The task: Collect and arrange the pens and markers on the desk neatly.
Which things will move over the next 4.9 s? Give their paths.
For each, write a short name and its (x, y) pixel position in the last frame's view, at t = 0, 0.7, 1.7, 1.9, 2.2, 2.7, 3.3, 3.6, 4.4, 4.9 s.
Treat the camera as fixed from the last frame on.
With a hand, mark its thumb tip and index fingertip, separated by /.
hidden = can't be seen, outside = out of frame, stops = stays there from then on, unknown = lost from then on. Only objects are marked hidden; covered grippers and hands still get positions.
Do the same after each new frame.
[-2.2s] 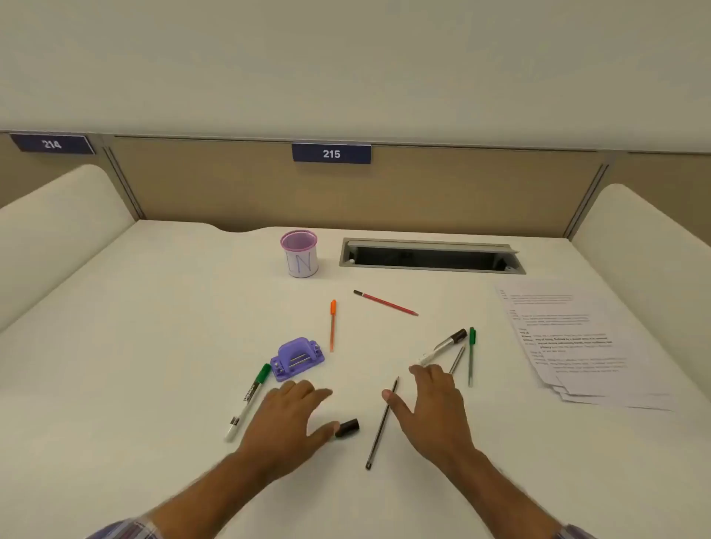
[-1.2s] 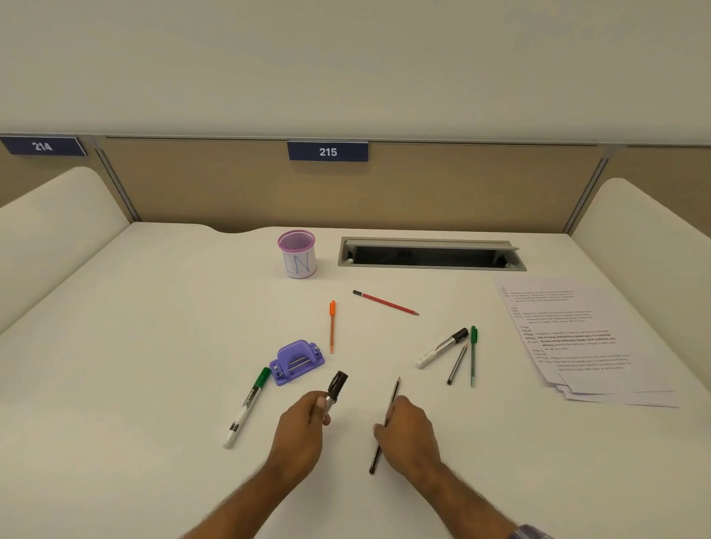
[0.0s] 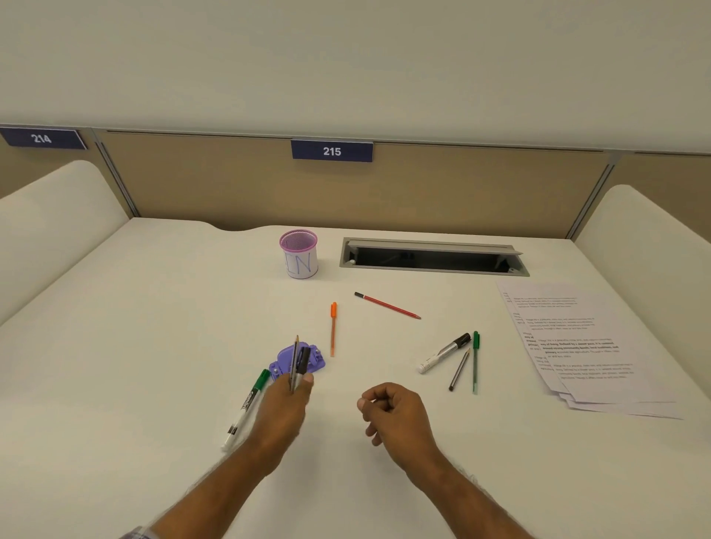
black-capped white marker: (298, 380) (241, 395) (297, 369) (291, 371) (301, 368) (317, 378) (330, 387) (295, 370) (158, 325) (187, 331)
long black pencil: (292, 387) (236, 394) (286, 379) (285, 380) (295, 378) (308, 385) (322, 389) (287, 373) (155, 327) (179, 336)
green-capped white marker: (246, 410) (251, 397) (310, 378) (305, 375) (314, 374) (328, 386) (346, 379) (304, 372) (178, 338) (180, 328)
black-capped white marker: (444, 353) (444, 353) (445, 343) (417, 337) (360, 357) (338, 375) (357, 371) (315, 358) (187, 328) (188, 321)
left hand: (306, 374)/(305, 394) (253, 397)/(243, 411) (314, 368)/(310, 382) (303, 363)/(310, 380) (311, 359)/(322, 367) (325, 368)/(338, 375) (338, 371)/(348, 370) (300, 351)/(316, 355) (167, 325)/(154, 335) (185, 323)/(179, 317)
right hand: (363, 402)/(363, 403) (373, 399)/(372, 402) (424, 355)/(429, 353) (406, 356)/(414, 343) (360, 379)/(361, 353) (335, 392)/(332, 378) (341, 388)/(343, 373) (301, 374)/(302, 359) (176, 346)/(180, 337) (176, 323)/(181, 330)

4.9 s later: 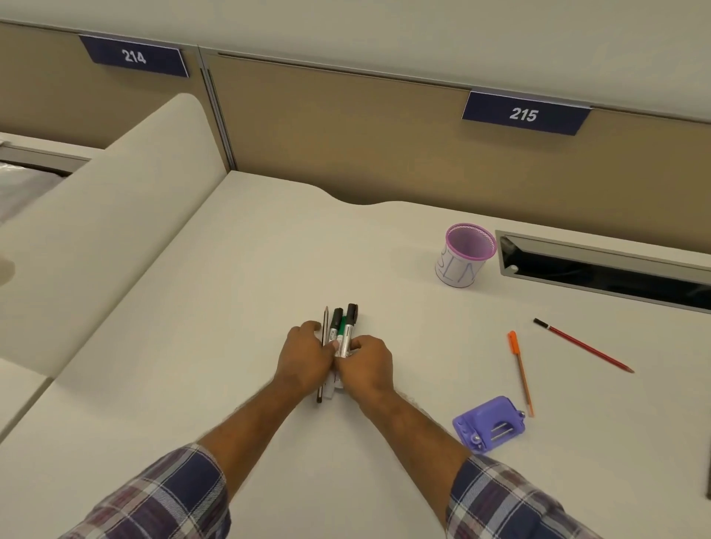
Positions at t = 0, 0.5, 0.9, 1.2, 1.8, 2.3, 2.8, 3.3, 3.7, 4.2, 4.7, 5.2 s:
orange pen: (521, 372) (521, 372) (521, 372) (521, 372) (521, 372) (521, 372) (521, 372) (521, 372) (521, 372) (521, 372) (521, 372) (523, 354)
left hand: (333, 340)/(318, 325) (326, 339)/(316, 325) (312, 399)/(314, 345) (309, 396)/(318, 342) (311, 388)/(319, 337) (310, 392)/(314, 338) (339, 397)/(331, 363) (449, 422)/(444, 396) (551, 435)/(557, 441) (619, 450)/(616, 447) (587, 424)/(576, 409) (538, 379)/(523, 361)
right hand: (331, 345)/(335, 353) (340, 360)/(348, 347) (316, 410)/(339, 354) (317, 402)/(335, 353) (319, 388)/(337, 355) (321, 391)/(345, 361) (347, 401)/(367, 367) (469, 427)/(475, 410) (583, 457)/(586, 440) (700, 460)/(709, 460) outside outside

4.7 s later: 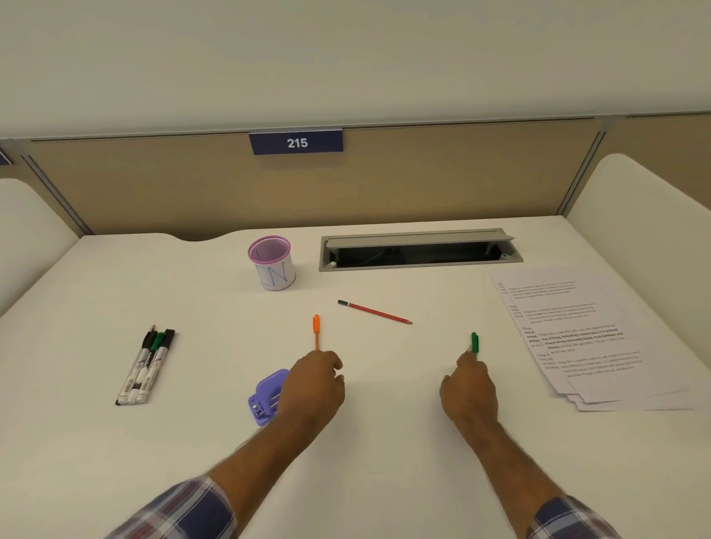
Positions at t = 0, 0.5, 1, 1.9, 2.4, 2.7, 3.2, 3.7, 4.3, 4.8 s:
orange pen: (317, 343) (316, 329) (339, 326) (376, 328) (372, 305) (350, 319) (307, 338) (193, 347) (97, 355) (121, 354)
red pencil: (374, 311) (374, 311) (374, 311) (375, 327) (370, 308) (346, 339) (315, 351) (201, 359) (105, 370) (121, 367)
short black pencil: (456, 364) (453, 351) (477, 348) (484, 345) (481, 361) (468, 361) (369, 341) (259, 345) (195, 355) (181, 362)
green pen: (475, 353) (475, 353) (474, 360) (475, 368) (476, 363) (462, 359) (360, 347) (254, 355) (191, 366) (177, 372)
left hand: (337, 369)/(338, 360) (320, 345)/(317, 335) (338, 337)/(335, 334) (375, 319)/(380, 320) (382, 300)/(379, 308) (356, 315)/(360, 324) (312, 345)/(328, 337) (198, 352)/(212, 347) (107, 361)/(105, 357) (130, 358)/(126, 353)
right hand: (455, 376)/(462, 361) (450, 369)/(454, 364) (478, 353)/(476, 354) (483, 353)/(482, 355) (463, 360)/(481, 369) (468, 368)/(472, 373) (363, 349)/(355, 352) (254, 358)/(248, 357) (190, 368)/(187, 368) (176, 372)/(175, 373)

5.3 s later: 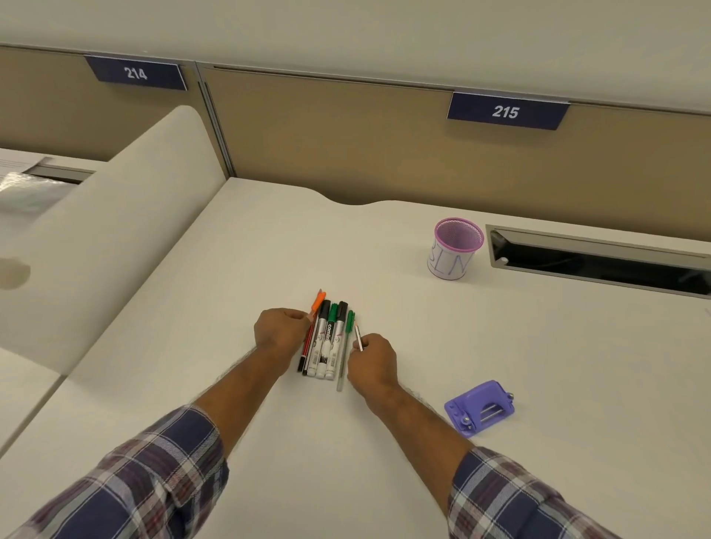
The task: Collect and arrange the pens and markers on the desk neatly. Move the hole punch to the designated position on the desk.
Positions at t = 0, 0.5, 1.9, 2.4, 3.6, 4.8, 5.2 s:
short black pencil: (360, 341) (371, 347) (345, 346) stops
green pen: (345, 350) (347, 351) (344, 339) (343, 339) (348, 332) stops
purple hole punch: (479, 408) (479, 408) (479, 408) (479, 408) (479, 408) (488, 408) (513, 401)
left hand: (309, 315)/(311, 317) (295, 315)/(292, 315) (303, 372)/(299, 342) (306, 373)/(301, 343) (313, 372)/(299, 341) (488, 430)/(469, 407) (501, 413)/(489, 391)
right hand: (357, 350)/(352, 350) (368, 347)/(377, 341) (335, 370)/(347, 351) (329, 374)/(346, 352) (337, 387)/(357, 356) (503, 424)/(507, 400) (530, 415)/(537, 404)

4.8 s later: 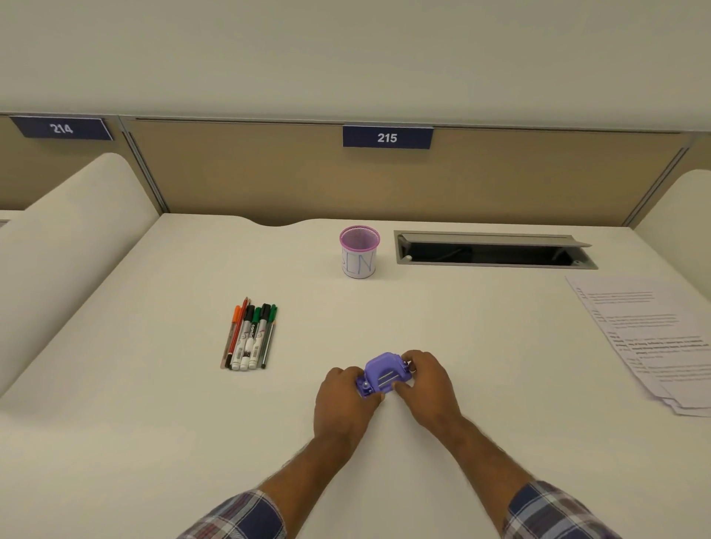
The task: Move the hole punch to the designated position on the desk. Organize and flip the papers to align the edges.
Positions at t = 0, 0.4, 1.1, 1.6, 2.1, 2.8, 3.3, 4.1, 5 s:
purple hole punch: (384, 373) (403, 364) (479, 293) (470, 270) (462, 269) (472, 269) stops
stack of printed papers: (655, 342) (655, 342) (655, 342) (655, 342) (655, 342) (655, 342) (655, 342) (625, 356) (623, 352)
left hand: (381, 389)/(368, 375) (390, 373)/(383, 359) (467, 295)/(454, 283) (462, 274)/(449, 268) (452, 275)/(441, 267) (481, 342)/(477, 325) (532, 369)/(527, 353) (653, 421)/(626, 377) (656, 423)/(620, 378)
right hand: (398, 384)/(400, 365) (415, 372)/(420, 362) (489, 298)/(497, 292) (478, 272)/(484, 265) (470, 273)/(474, 266) (574, 334)/(579, 323) (614, 373)/(626, 361) (697, 393)/outside outside

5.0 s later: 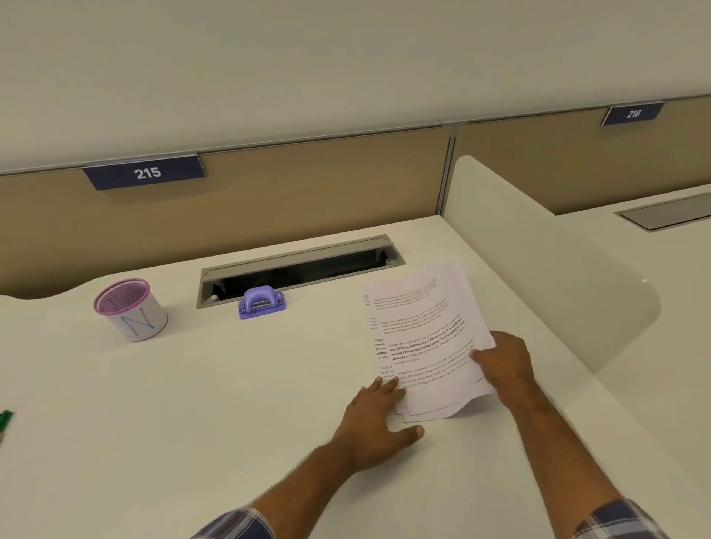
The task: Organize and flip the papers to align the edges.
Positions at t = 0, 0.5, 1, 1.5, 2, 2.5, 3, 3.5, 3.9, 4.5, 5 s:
stack of printed papers: (428, 342) (396, 307) (318, 348) (288, 326) (290, 362) (298, 372) (300, 370) (299, 375) (267, 371) (306, 348) (282, 355)
left hand: (421, 425)/(402, 380) (327, 374)/(317, 366) (275, 368)/(273, 346) (226, 377)/(227, 351) (203, 378)/(207, 355) (200, 399)/(204, 384) (219, 410)/(220, 393) (230, 411)/(232, 399) (192, 369)/(184, 387) (163, 365)/(80, 290) (154, 394)/(169, 379)
right hand: (474, 356)/(472, 347) (441, 349)/(444, 332) (371, 384)/(370, 364) (331, 349)/(329, 330) (308, 357)/(310, 338) (310, 384)/(311, 368) (335, 380)/(328, 368) (343, 387)/(339, 368) (328, 322)/(355, 249) (362, 344)/(358, 333) (355, 356)/(352, 340)

